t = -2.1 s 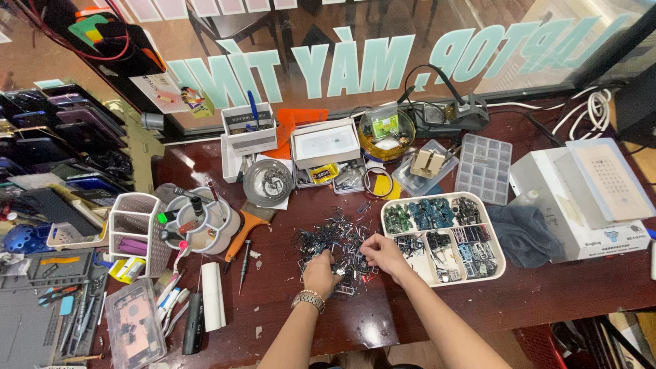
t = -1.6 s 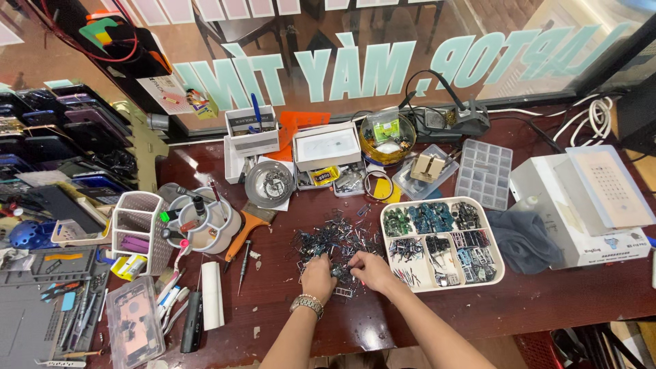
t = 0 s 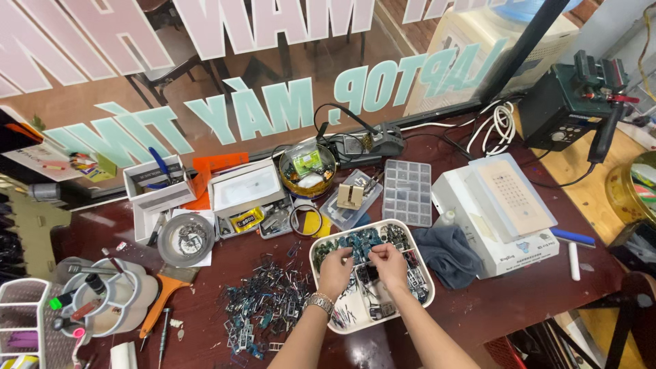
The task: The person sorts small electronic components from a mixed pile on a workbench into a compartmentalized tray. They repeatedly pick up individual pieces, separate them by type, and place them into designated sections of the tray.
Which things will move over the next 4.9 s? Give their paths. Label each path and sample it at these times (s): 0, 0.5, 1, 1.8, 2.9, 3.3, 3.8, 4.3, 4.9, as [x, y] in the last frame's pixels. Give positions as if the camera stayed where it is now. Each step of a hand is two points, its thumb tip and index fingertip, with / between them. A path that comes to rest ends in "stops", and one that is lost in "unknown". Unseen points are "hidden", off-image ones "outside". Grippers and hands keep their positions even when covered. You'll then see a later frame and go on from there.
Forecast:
light blue SIM tray: hidden hidden hidden [260, 327] [268, 298] [264, 295] [301, 285] [354, 252] [355, 255]
left hand: [352, 259]/[349, 248] [365, 262]/[360, 239] [341, 264]/[338, 251] [229, 318]/[229, 313] [244, 305]/[247, 306] [261, 296]/[264, 294] [294, 283]/[299, 279] [348, 265]/[349, 256] [349, 257]/[351, 249]
right hand: [370, 254]/[373, 251] [374, 245]/[374, 237] [343, 257]/[344, 250] [270, 324]/[262, 317] [270, 305]/[272, 301] [270, 301]/[273, 287] [305, 289]/[306, 281] [360, 257]/[363, 250] [357, 251]/[365, 246]

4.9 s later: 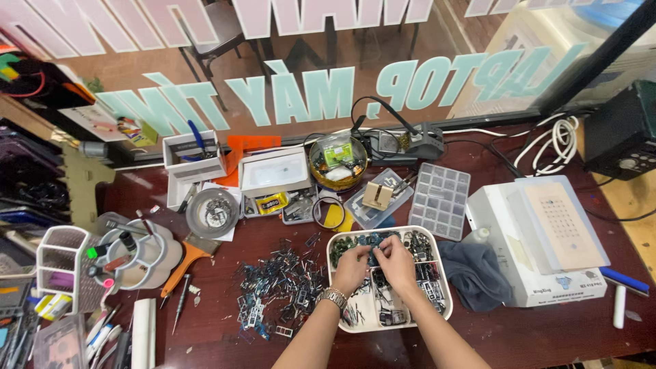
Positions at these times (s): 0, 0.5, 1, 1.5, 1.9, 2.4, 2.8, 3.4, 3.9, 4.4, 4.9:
black SIM tray frame: hidden hidden hidden hidden [249, 272] [245, 275] [272, 265] [320, 265] [410, 276] [428, 276] hidden
left hand: [365, 255]/[369, 247] [306, 269]/[311, 264] [244, 289]/[237, 282] [247, 282]/[239, 271] [247, 275]/[244, 274] [240, 271]/[246, 273] [265, 266]/[272, 264] [318, 266]/[323, 266] [399, 279]/[403, 275] [411, 287]/[416, 275] [400, 280]/[405, 273]
right hand: [375, 251]/[383, 247] [316, 269]/[320, 264] [280, 290]/[283, 281] [283, 289]/[286, 282] [271, 281]/[272, 272] [269, 275]/[268, 266] [276, 262]/[278, 260] [322, 263]/[324, 259] [418, 279]/[421, 275] [436, 283]/[436, 275] [412, 271]/[416, 270]

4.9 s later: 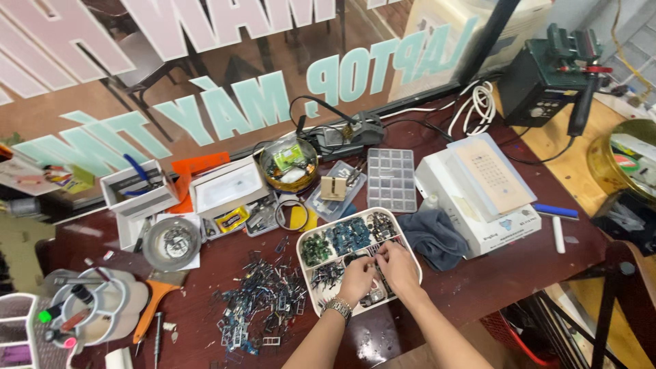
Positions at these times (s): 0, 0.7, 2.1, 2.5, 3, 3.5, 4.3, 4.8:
small gold component: hidden hidden [273, 277] [276, 282] [281, 285] [294, 281] [362, 238] hidden
gray SIM tray frame: hidden hidden [268, 282] [274, 284] [279, 288] [289, 276] [346, 249] [370, 241]
left hand: [371, 268]/[375, 260] [249, 293]/[243, 285] [262, 284]/[268, 280] [268, 286]/[272, 281] [278, 280]/[280, 277] [286, 273]/[290, 271] [342, 248]/[343, 247] [368, 240]/[370, 238]
right hand: [379, 257]/[383, 255] [282, 284]/[283, 279] [282, 280]/[279, 274] [282, 281]/[282, 279] [285, 288]/[288, 284] [299, 280]/[298, 273] [365, 238]/[365, 235] [374, 245]/[372, 239]

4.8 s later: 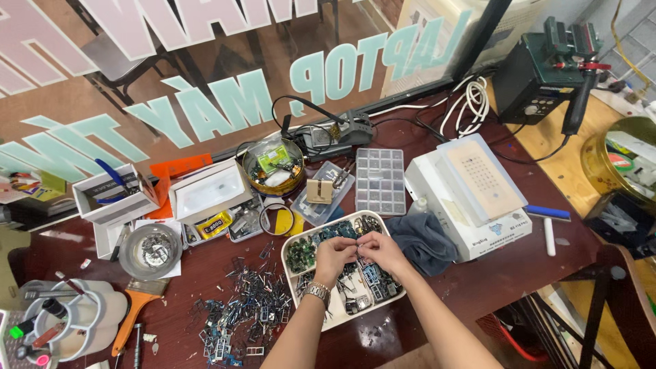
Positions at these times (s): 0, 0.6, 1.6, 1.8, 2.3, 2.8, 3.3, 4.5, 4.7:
gray SIM tray frame: [357, 247] [385, 284] hidden hidden hidden hidden hidden hidden hidden
left hand: [354, 247]/[356, 244] [373, 287]/[379, 285] [255, 320]/[253, 317] [260, 324]/[249, 319] [231, 321]/[225, 309] [222, 309]/[214, 299] [216, 300]/[213, 301] stops
right hand: [360, 252]/[359, 245] [392, 287]/[393, 280] [279, 307]/[278, 301] [275, 313]/[273, 306] [266, 315]/[260, 297] [245, 309]/[241, 298] [229, 301]/[226, 288] [234, 302]/[233, 294] [237, 292]/[241, 284]

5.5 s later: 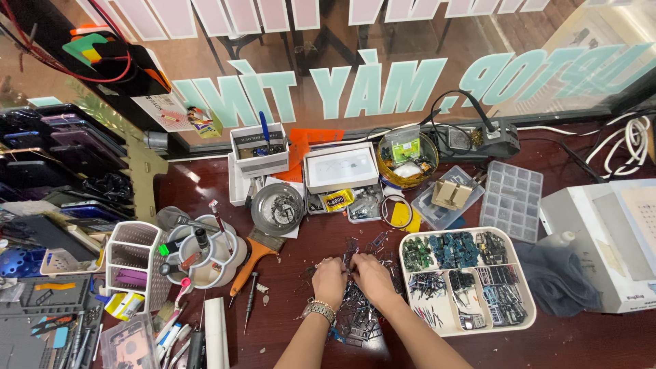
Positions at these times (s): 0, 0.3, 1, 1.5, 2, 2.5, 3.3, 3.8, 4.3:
thin dark button strip: hidden hidden [349, 269] [411, 273] [421, 282] hidden hidden hidden hidden
left hand: [343, 273]/[342, 270] [341, 274]/[338, 272] [343, 265]/[346, 263] [405, 275]/[404, 273] [411, 272]/[410, 277] [350, 281]/[345, 279] [339, 261]/[335, 261] [341, 258]/[336, 259] [341, 276]/[339, 271]
right hand: [355, 275]/[355, 267] [352, 276]/[354, 268] [355, 270]/[359, 271] [416, 276]/[417, 277] [435, 295]/[428, 284] [389, 279]/[390, 272] [359, 255]/[358, 248] [364, 259]/[368, 257] [362, 274]/[361, 265]

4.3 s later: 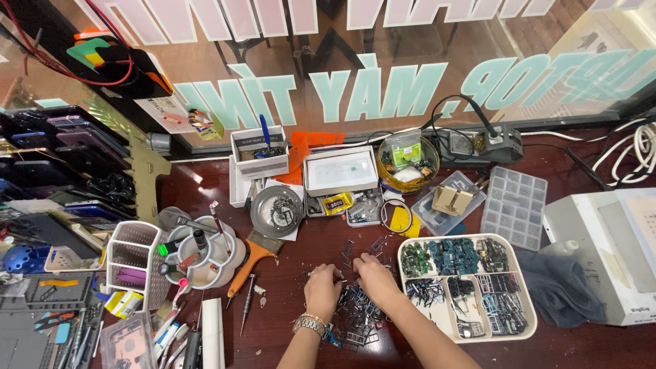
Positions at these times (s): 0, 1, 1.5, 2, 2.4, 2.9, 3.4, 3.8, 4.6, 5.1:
thin metal button strip: hidden [354, 272] [402, 286] [423, 281] hidden hidden hidden hidden hidden hidden
dark SIM tray frame: [347, 252] [347, 252] [347, 252] [347, 252] [347, 252] [346, 243] [349, 247] [351, 249] [454, 275] [495, 293]
left hand: [339, 282]/[336, 277] [346, 266]/[347, 269] [398, 281]/[400, 283] [410, 282]/[410, 280] [348, 266]/[344, 265] [347, 249]/[339, 246] [344, 250]/[339, 247] [348, 250]/[343, 249] [454, 274]/[452, 273] [489, 294]/[487, 295]
right hand: [360, 281]/[359, 271] [359, 273]/[359, 272] [406, 286]/[404, 286] [432, 291]/[436, 283] [374, 277]/[375, 271] [360, 262]/[360, 260] [358, 256]/[356, 254] [354, 255]/[352, 255] [457, 276]/[455, 276] [506, 297]/[508, 293]

